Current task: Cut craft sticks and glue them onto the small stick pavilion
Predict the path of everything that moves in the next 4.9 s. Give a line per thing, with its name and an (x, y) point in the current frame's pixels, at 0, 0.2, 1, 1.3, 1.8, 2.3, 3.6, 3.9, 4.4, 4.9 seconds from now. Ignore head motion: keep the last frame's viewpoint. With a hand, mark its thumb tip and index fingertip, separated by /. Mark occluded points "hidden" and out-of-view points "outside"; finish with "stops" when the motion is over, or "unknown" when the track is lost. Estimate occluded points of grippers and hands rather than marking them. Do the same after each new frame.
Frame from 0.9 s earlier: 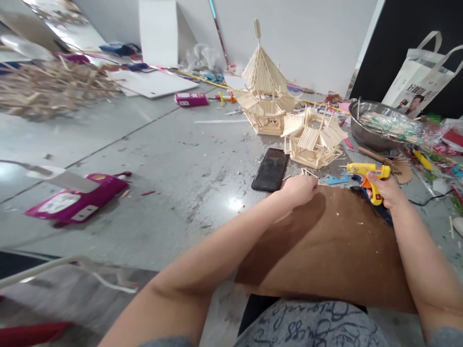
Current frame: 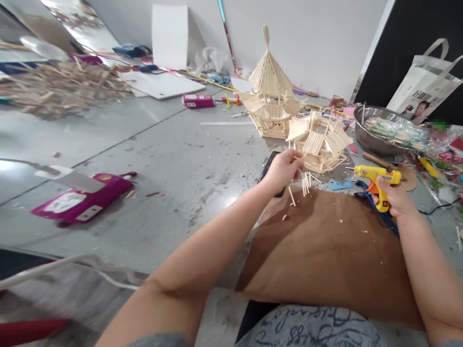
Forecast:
yellow hot glue gun: (381, 179) (379, 180) (378, 181) (378, 180) (378, 179) (361, 151) (358, 154) (356, 157) (358, 155) (354, 160)
short wooden craft stick: (299, 159) (297, 146) (299, 140) (299, 140) (299, 141) (305, 152) (311, 156) stops
left hand: (303, 162)/(305, 162) (299, 152)/(299, 152) (304, 146)/(302, 150) (305, 145)/(303, 149) (305, 145)/(302, 150) (304, 155)/(301, 163) (307, 161)/(304, 168) stops
right hand: (377, 178)/(373, 183) (378, 179)/(374, 183) (375, 181)/(372, 186) (374, 180)/(371, 185) (375, 179)/(371, 182) (356, 151)/(353, 157) (350, 155)/(351, 164) (349, 159)/(350, 167) (351, 156)/(350, 162) (346, 163)/(348, 170)

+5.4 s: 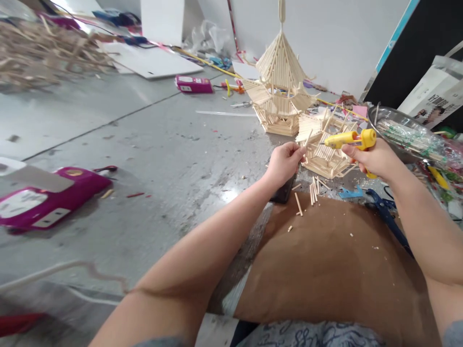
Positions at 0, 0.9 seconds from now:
yellow hot glue gun: (354, 142) (344, 137)
right hand: (342, 150)/(348, 156) (330, 149)/(342, 152)

